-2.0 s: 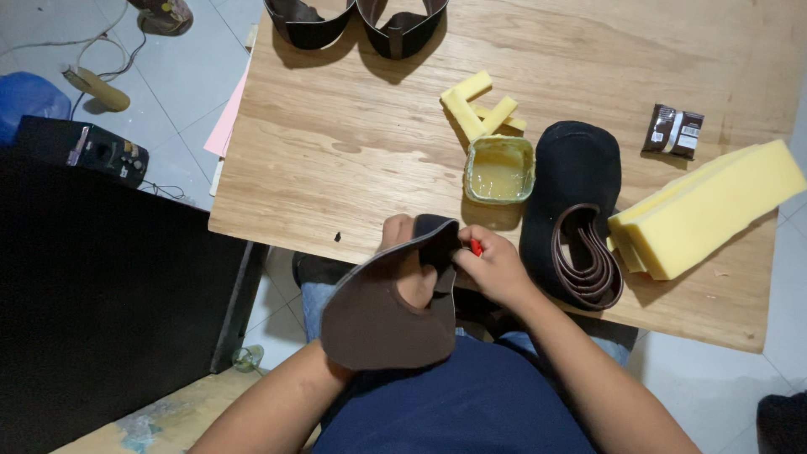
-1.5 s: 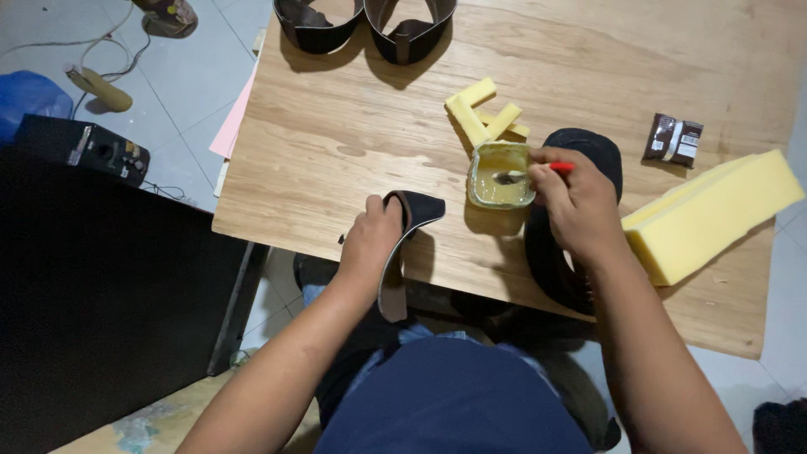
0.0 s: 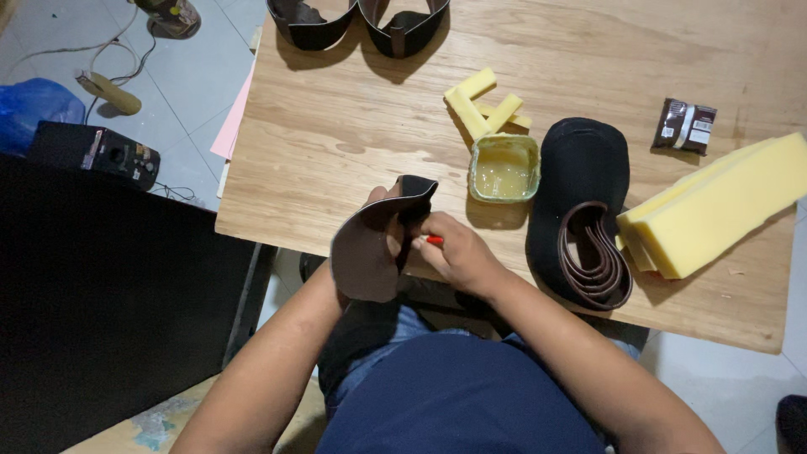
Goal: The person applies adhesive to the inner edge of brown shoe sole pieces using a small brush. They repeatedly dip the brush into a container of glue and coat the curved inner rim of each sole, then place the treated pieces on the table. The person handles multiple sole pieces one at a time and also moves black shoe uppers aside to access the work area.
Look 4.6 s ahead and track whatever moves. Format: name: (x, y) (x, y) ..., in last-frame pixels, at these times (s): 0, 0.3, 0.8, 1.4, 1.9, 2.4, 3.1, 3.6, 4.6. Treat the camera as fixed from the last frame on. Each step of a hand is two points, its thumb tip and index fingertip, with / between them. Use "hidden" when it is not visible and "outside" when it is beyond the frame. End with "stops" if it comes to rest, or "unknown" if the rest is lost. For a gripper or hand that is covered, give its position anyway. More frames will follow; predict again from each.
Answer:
brown and black leather shoe piece: (381, 237) (386, 235) (400, 216) (371, 210) (382, 203) (384, 194) (388, 203) (374, 222) (384, 226)
small red-handled glue brush: (427, 238) (440, 226) (516, 177) (478, 216) (435, 245) (443, 237) (452, 243) (446, 232) (454, 250)
left hand: (405, 240)/(412, 210) (410, 240)/(416, 207) (421, 232)/(430, 199) (399, 235)/(411, 213) (404, 231)/(412, 222) (414, 228)/(419, 210) (408, 235)/(416, 218) (400, 236)/(414, 201) (408, 227)/(423, 194)
right hand: (417, 244)/(422, 235) (434, 231)/(436, 222) (510, 180)/(516, 176) (480, 217)/(476, 211) (430, 253)/(431, 242) (445, 249)/(445, 238) (446, 251)/(451, 244) (446, 235)/(444, 229) (449, 259)/(455, 252)

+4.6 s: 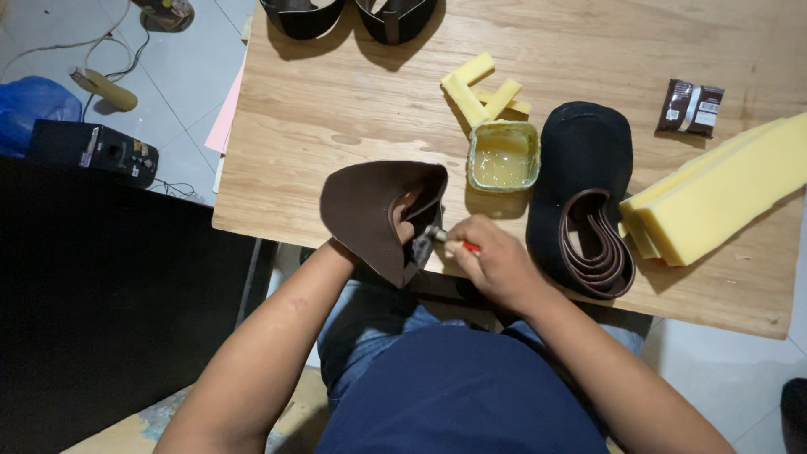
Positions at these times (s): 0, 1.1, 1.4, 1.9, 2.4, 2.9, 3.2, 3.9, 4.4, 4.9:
brown and black leather shoe piece: (383, 218) (389, 194) (382, 196) (390, 194) (374, 197) (363, 205) (357, 214) (362, 223) (369, 215) (375, 203)
small red-handled glue brush: (454, 241) (451, 228) (429, 226) (453, 254) (521, 149) (478, 210) (468, 229) (471, 248) (531, 176) (562, 174)
left hand: (407, 219)/(422, 185) (415, 226)/(424, 210) (407, 225)/(421, 204) (406, 228)/(417, 203) (396, 225)/(415, 199) (404, 217)/(419, 190) (400, 215)/(419, 192) (401, 228)/(417, 193) (400, 228)/(412, 208) (407, 214)/(422, 199)
right hand: (449, 250)/(455, 244) (445, 262)/(447, 245) (435, 253)/(428, 238) (453, 257)/(455, 250) (517, 145)/(523, 142) (493, 208)/(486, 205) (484, 228)/(475, 224) (483, 244)/(473, 242) (533, 182)/(533, 181) (551, 167)/(551, 165)

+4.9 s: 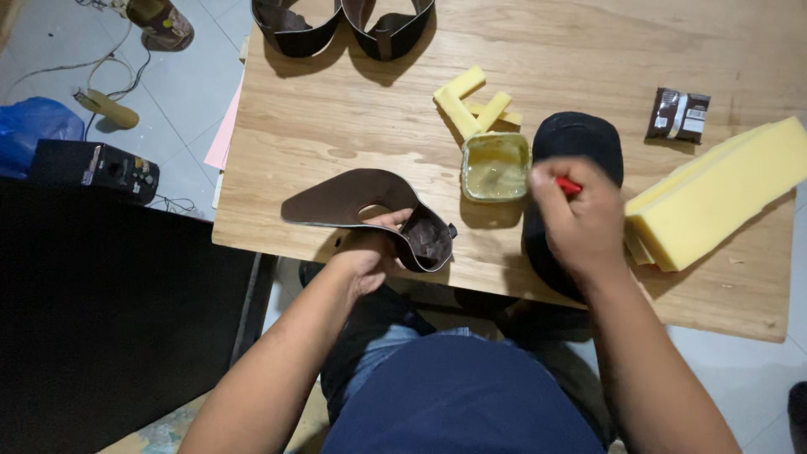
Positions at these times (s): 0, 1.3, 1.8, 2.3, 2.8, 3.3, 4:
brown and black leather shoe piece: (372, 214) (368, 219) (363, 224) (353, 215) (358, 217) (359, 228) (368, 228)
small red-handled glue brush: (554, 182) (458, 220) (446, 225) (444, 225) (460, 238) (458, 245) (453, 252)
left hand: (404, 224)/(418, 209) (409, 231)/(424, 197) (406, 227)/(418, 203) (392, 213)/(393, 223) (392, 215)/(395, 226) (388, 221)/(402, 226) (397, 225)/(399, 230)
right hand: (543, 176)/(543, 173) (460, 228)/(460, 213) (452, 233)/(448, 221) (448, 234)/(444, 222) (461, 244)/(460, 236) (464, 256)/(461, 249) (457, 238)/(454, 241)

